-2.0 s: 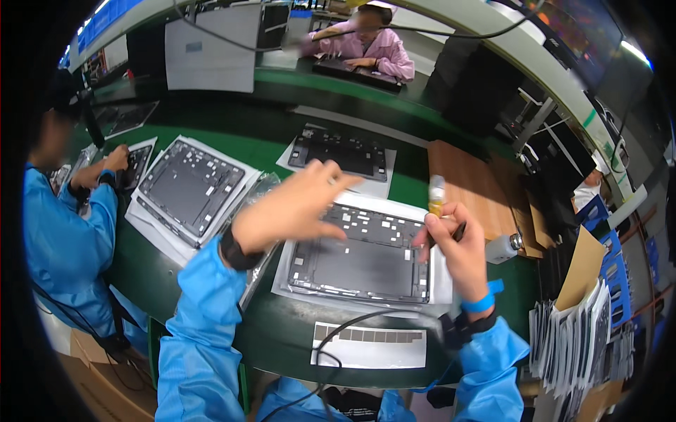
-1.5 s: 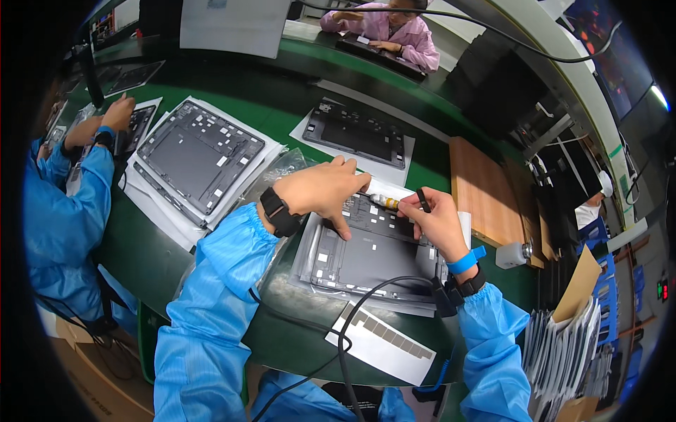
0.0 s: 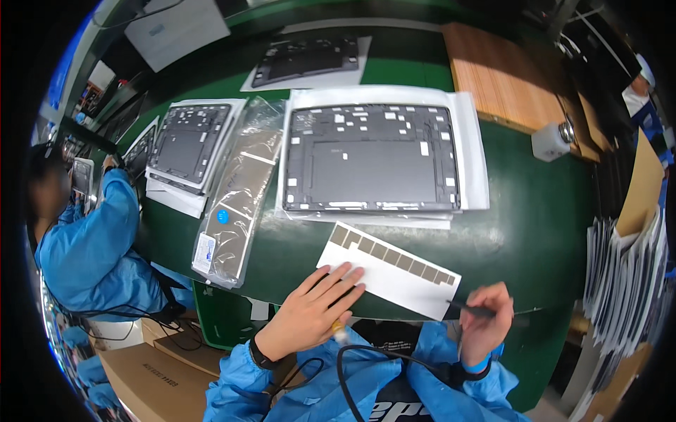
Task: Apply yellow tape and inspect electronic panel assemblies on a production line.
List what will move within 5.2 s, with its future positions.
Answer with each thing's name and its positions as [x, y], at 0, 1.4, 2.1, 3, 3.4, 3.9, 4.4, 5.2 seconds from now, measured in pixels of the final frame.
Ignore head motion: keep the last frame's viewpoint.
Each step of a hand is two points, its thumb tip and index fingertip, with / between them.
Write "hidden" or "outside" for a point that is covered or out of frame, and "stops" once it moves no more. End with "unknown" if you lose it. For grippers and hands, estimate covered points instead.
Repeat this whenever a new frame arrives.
black tweezers: [472, 309] [412, 255] [413, 258] [419, 260] [432, 263] [482, 107] [470, 112] [467, 112]
small yellow tube with white tip: [339, 332] [372, 324] [373, 325] [370, 324] [373, 324] [323, 268] [403, 145] [415, 146]
white sheet of gray adhesive patches: [389, 270] [410, 257] stops
left hand: [354, 316]/[367, 288] [365, 300]/[379, 277] [365, 303]/[382, 278] [362, 302]/[383, 279] [363, 303]/[384, 279] [301, 258]/[322, 238] [389, 139]/[414, 114] [406, 137]/[429, 116]
right hand: [507, 301]/[468, 300] [397, 252]/[404, 251] [398, 254]/[405, 251] [404, 257]/[409, 257] [420, 258]/[425, 258] [469, 98]/[469, 106] [461, 105]/[462, 111] [457, 106]/[457, 113]

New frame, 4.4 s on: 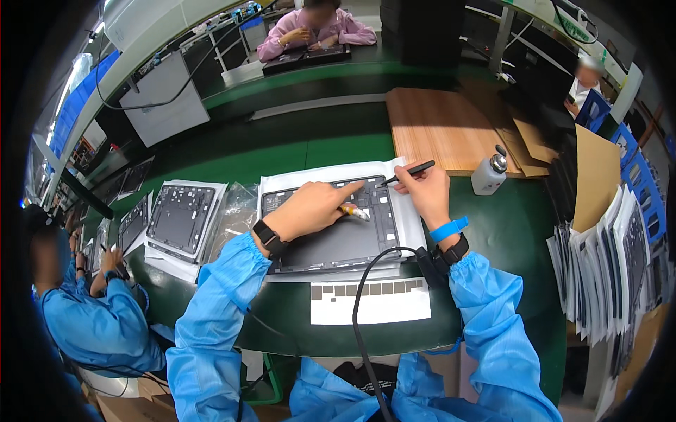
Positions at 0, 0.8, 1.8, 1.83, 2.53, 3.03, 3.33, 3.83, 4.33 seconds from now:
black tweezers: [408, 172] [406, 172] [409, 186] [407, 187] [424, 180] [416, 179] [435, 178] [342, 228] [335, 159]
small yellow tube with white tip: [354, 212] [365, 210] [265, 218] [264, 218] [252, 197] [239, 122] [260, 114] [354, 207] [315, 175]
gray tablet panel on white liner: [328, 226] [328, 226] [329, 225] [328, 225] [339, 215] [289, 134] stops
left hand: [342, 209]/[360, 185] [357, 205]/[374, 183] [261, 226]/[256, 214] [261, 224]/[256, 215] [263, 195]/[278, 196] [250, 127]/[256, 130] [271, 124]/[281, 123] [332, 261]/[335, 213] [313, 253]/[315, 217]
right hand: [398, 168]/[402, 172] [395, 170]/[398, 175] [392, 187]/[400, 190] [390, 190]/[398, 190] [395, 184]/[392, 184] [408, 175]/[393, 184] [418, 171]/[404, 172] [334, 232]/[334, 220] [321, 173]/[330, 175]

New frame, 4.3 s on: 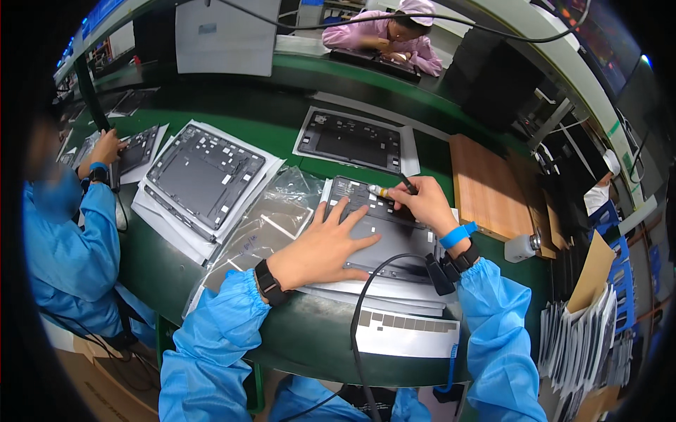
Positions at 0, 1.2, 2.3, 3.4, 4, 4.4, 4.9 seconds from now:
black tweezers: [409, 186] [452, 368] [425, 325] [487, 308] [465, 203] [461, 207] [459, 208]
small yellow tube with white tip: [381, 192] [366, 375] [381, 386] [377, 383] [398, 220] [422, 234] [419, 232]
left hand: [363, 275]/[375, 237] [383, 363]/[400, 338] [374, 369]/[389, 352] [366, 370]/[387, 350] [408, 218]/[416, 207] [426, 230]/[435, 214] [422, 228]/[431, 211]
right hand: [391, 194]/[394, 198] [475, 346]/[442, 341] [413, 325]/[419, 322] [476, 302]/[480, 299] [455, 200]/[457, 203] [451, 204]/[451, 208] [450, 205]/[450, 209]

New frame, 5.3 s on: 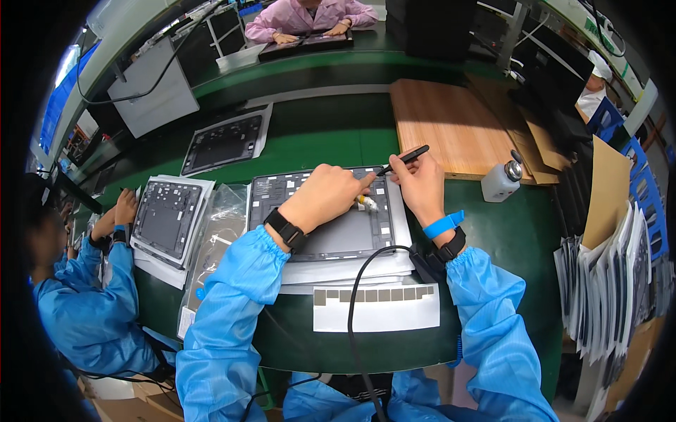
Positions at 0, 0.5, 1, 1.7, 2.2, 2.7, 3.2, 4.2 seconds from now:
black tweezers: [404, 159] [403, 162] [387, 170] [402, 158] [416, 163] [482, 126] [475, 125] [383, 180]
small yellow tube with white tip: [365, 202] [317, 206] [248, 218] [228, 209] [218, 218] [197, 202] [240, 106] [356, 149]
gray tablet panel on white liner: [321, 213] [321, 213] [317, 215] [316, 204] [312, 203] [350, 138] [314, 113] [287, 134]
left hand: [359, 191]/[369, 175] [304, 201]/[318, 175] [247, 225]/[242, 214] [235, 203]/[237, 198] [225, 207]/[251, 205] [207, 189]/[251, 184] [251, 112]/[260, 115] [326, 257]/[319, 209]
right hand: [392, 158]/[398, 164] [390, 161]/[401, 164] [376, 171]/[391, 170] [385, 151]/[391, 155] [393, 146]/[398, 150] [462, 110]/[459, 118] [463, 113]/[453, 117] [353, 178]/[350, 189]

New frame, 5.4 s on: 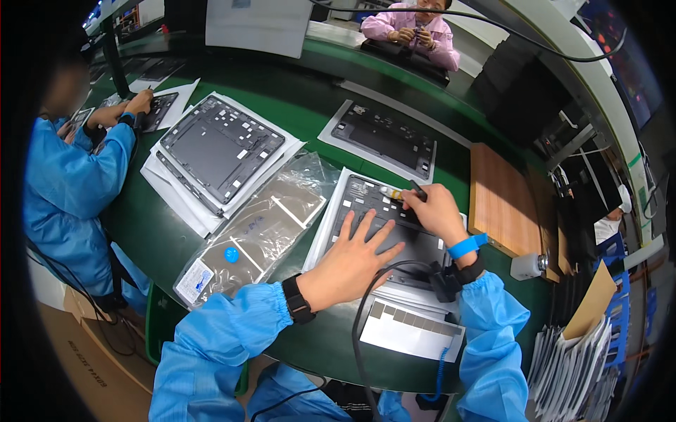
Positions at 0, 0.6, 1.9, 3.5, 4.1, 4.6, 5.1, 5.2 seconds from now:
black tweezers: [418, 191] [418, 377] [420, 325] [423, 325] [422, 326] [421, 327] [457, 329] [518, 310]
small yellow tube with white tip: [392, 193] [385, 345] [376, 379] [374, 378] [372, 376] stops
left hand: [389, 272]/[400, 247] [419, 360]/[435, 329] [360, 364]/[388, 345] [358, 364]/[389, 346] [350, 361]/[389, 347] [351, 362]/[386, 349] [354, 358]/[383, 343] [355, 355]/[379, 338]
right hand: [406, 195]/[411, 209] [396, 366]/[398, 354] [410, 322]/[416, 319] [412, 319]/[418, 320] [411, 321]/[417, 322] [410, 321]/[416, 324] [452, 321]/[456, 322] [502, 298]/[503, 299]

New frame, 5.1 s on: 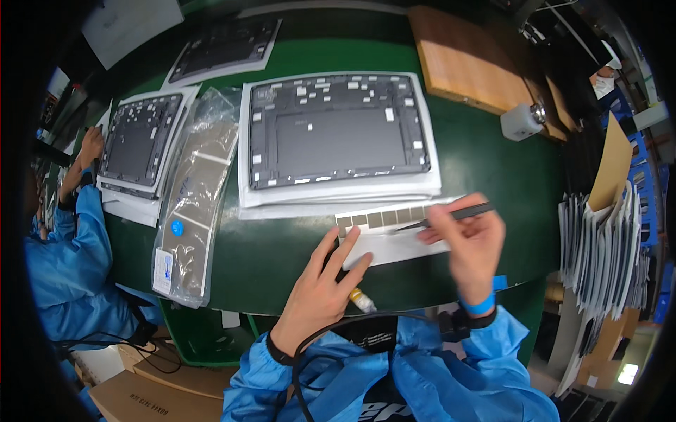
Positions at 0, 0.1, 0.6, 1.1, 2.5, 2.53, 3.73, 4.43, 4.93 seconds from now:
black tweezers: [448, 216] [524, 175] [442, 70] [438, 75] [422, 84] [418, 85] [445, 79] [426, 87] [489, 66]
small yellow tube with white tip: [361, 301] [357, 300] [327, 87] [381, 106] [301, 58] [278, 62] [215, 112] [212, 123] [212, 124]
gray tablet panel on white liner: [336, 131] [336, 131] [336, 131] [336, 131] [336, 131] [336, 131] [341, 110] [339, 107] [394, 73]
left hand: [341, 282]/[366, 256] [337, 279]/[355, 251] [332, 80]/[344, 67] [380, 99]/[390, 82] [297, 60]/[318, 39] [275, 66]/[295, 43] [229, 104]/[254, 103] [226, 108]/[253, 108] [227, 108]/[266, 114]
right hand: [437, 206]/[445, 206] [494, 159]/[498, 162] [432, 62]/[436, 70] [427, 68]/[433, 76] [408, 81]/[419, 84] [403, 85]/[416, 87] [431, 58]/[432, 64] [406, 101]/[405, 104] [469, 70]/[452, 69]

